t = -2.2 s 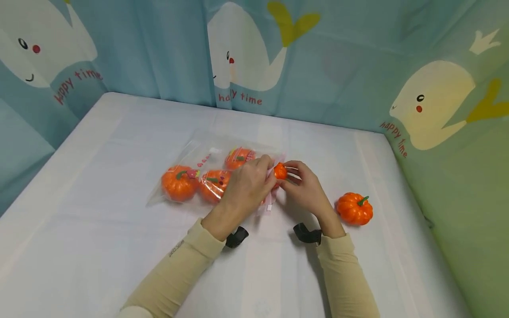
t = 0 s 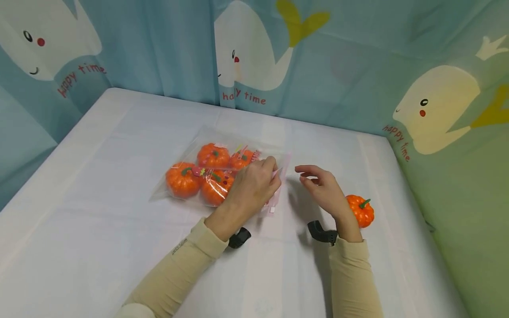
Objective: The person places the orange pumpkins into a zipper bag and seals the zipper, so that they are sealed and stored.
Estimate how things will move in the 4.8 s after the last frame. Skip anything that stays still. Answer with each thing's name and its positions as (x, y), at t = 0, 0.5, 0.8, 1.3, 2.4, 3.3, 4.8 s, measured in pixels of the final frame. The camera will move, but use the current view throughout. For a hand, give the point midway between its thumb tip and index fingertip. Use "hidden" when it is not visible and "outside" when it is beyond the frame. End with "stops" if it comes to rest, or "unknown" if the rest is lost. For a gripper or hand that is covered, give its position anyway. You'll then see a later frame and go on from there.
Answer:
small orange pumpkin: (359, 212) (359, 212) (359, 212) (350, 201) (322, 176) (289, 179) (282, 176)
right hand: (298, 173) (344, 174) (345, 189) (340, 196) (319, 174) (283, 178) (286, 181)

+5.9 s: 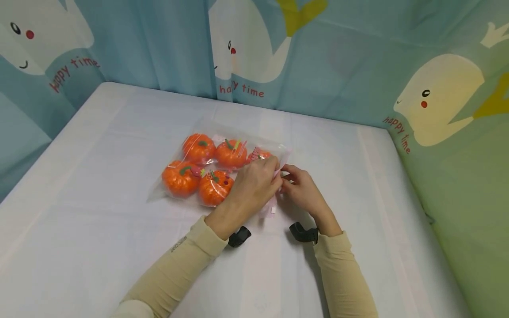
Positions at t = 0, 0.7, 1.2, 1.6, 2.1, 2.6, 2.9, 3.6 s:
clear zipper bag: (220, 168) (221, 171) (223, 177) (223, 177) (222, 175) (227, 173) (229, 173) (259, 155)
small orange pumpkin: (260, 160) (260, 162) (260, 162) (260, 162) (262, 160) (257, 154) (256, 154) (273, 118)
small orange pumpkin: (231, 154) (231, 154) (231, 154) (231, 154) (236, 162) (244, 165) (241, 163) (256, 156)
small orange pumpkin: (199, 148) (199, 148) (199, 148) (199, 148) (201, 163) (209, 170) (214, 174) (225, 184)
small orange pumpkin: (181, 178) (181, 178) (181, 178) (181, 178) (185, 194) (204, 208) (207, 206) (249, 216)
small orange pumpkin: (216, 187) (216, 187) (216, 187) (216, 187) (226, 194) (234, 199) (234, 198) (280, 187)
small orange pumpkin: hidden hidden (267, 203) (267, 203) (259, 191) (261, 182) (261, 181) (299, 149)
left hand: (275, 174) (275, 176) (276, 181) (278, 181) (272, 161) (258, 135) (244, 134) (241, 106)
right hand: (277, 178) (282, 187) (285, 212) (273, 219) (270, 209) (281, 200) (285, 209) (327, 162)

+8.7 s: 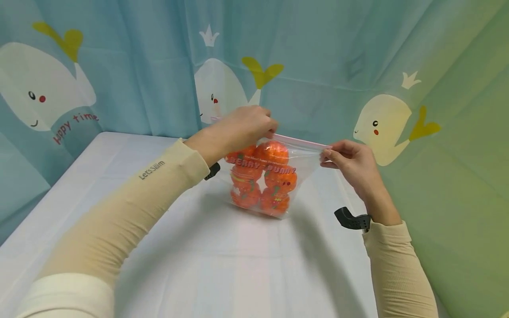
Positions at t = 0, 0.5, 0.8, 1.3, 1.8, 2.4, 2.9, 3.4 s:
small orange pumpkin: (246, 194) (249, 195) (252, 197) (251, 196) (251, 196) (252, 198) (252, 196) (251, 203)
small orange pumpkin: (273, 155) (276, 157) (281, 157) (279, 157) (279, 157) (279, 164) (279, 155) (264, 155)
left hand: (271, 139) (246, 133) (232, 129) (228, 127) (230, 135) (237, 178) (232, 183) (232, 179)
right hand: (324, 154) (328, 154) (332, 156) (330, 152) (324, 156) (302, 181) (285, 190) (287, 190)

